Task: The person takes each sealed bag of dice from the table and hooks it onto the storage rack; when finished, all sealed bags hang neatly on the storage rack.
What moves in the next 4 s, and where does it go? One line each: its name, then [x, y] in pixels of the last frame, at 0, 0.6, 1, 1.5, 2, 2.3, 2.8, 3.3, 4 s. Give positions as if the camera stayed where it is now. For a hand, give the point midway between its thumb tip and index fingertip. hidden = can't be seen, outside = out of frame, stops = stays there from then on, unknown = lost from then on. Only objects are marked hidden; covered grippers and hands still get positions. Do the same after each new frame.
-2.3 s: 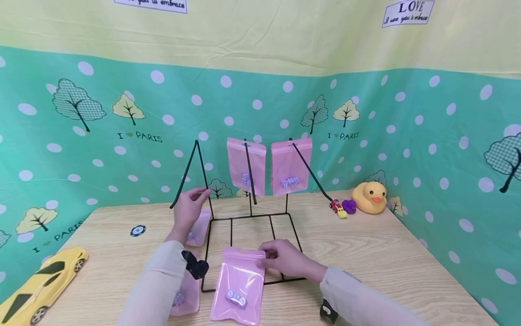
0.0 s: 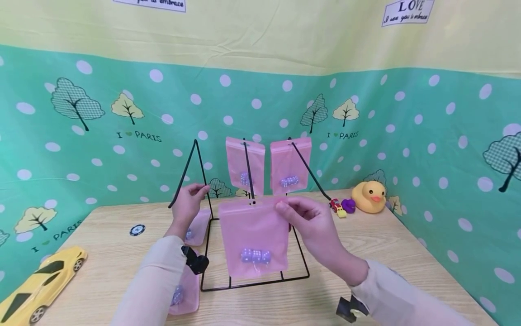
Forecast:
pink sealed bag of dice: [255, 237] [252, 222] [250, 202] [247, 186] [246, 177] [246, 174] [246, 170] stops
right hand: [275, 208] [267, 195] [263, 180] [259, 166] [257, 160] [257, 158] [257, 154] [257, 152] [262, 159]

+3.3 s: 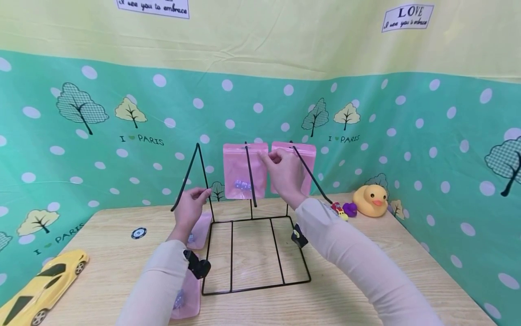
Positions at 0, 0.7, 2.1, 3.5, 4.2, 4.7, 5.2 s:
left hand: [205, 191] [205, 191] [206, 192] [205, 191] [206, 191] [196, 195] [174, 219]
right hand: [259, 155] [264, 162] [291, 212] [285, 206] stops

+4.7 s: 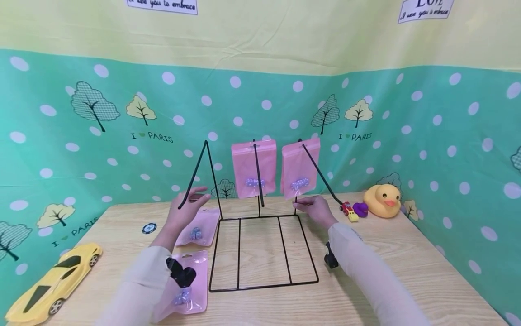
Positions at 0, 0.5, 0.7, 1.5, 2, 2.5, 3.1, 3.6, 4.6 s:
pink sealed bag of dice: [190, 289] [190, 289] [190, 289] [180, 287] [182, 285] [181, 285] [184, 273] [183, 257] hidden
left hand: [203, 192] [182, 216] [174, 229] [171, 266] [171, 269] [170, 262] [170, 253] [171, 236] [164, 217]

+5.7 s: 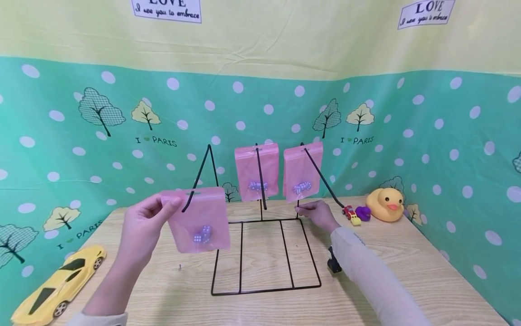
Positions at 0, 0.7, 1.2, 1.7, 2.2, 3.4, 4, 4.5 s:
pink sealed bag of dice: [198, 220] [201, 213] [201, 203] [205, 190] [208, 184] [209, 175] stops
left hand: [176, 204] [176, 200] [180, 189] [185, 176] [188, 167] [190, 157] [168, 171] [173, 206]

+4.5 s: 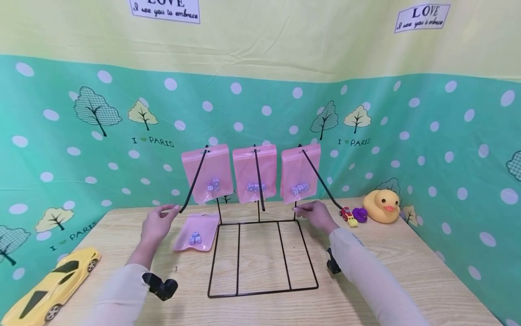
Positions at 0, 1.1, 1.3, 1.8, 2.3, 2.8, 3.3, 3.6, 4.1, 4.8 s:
pink sealed bag of dice: [197, 233] [200, 230] [200, 230] [198, 229] [198, 227] [198, 229] [195, 233] [191, 237] [183, 249] [195, 249]
left hand: [170, 207] [183, 229] [183, 230] [182, 227] [182, 220] [182, 218] [177, 221] [175, 223] [174, 235] [183, 236]

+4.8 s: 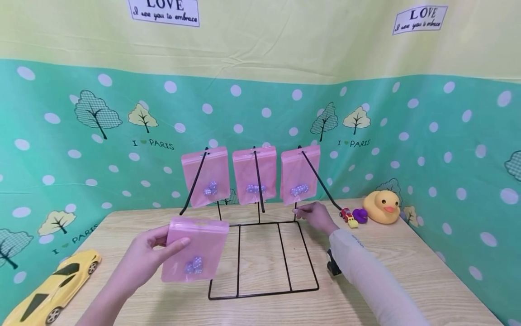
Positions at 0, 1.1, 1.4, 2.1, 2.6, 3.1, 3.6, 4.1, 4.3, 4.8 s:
pink sealed bag of dice: [195, 250] [183, 245] [186, 241] [194, 222] [198, 213] [200, 203] [203, 192] [205, 186] [205, 182] [206, 179]
left hand: [183, 238] [166, 230] [171, 229] [180, 212] [183, 205] [185, 198] [190, 183] [191, 180] [191, 181] [191, 177]

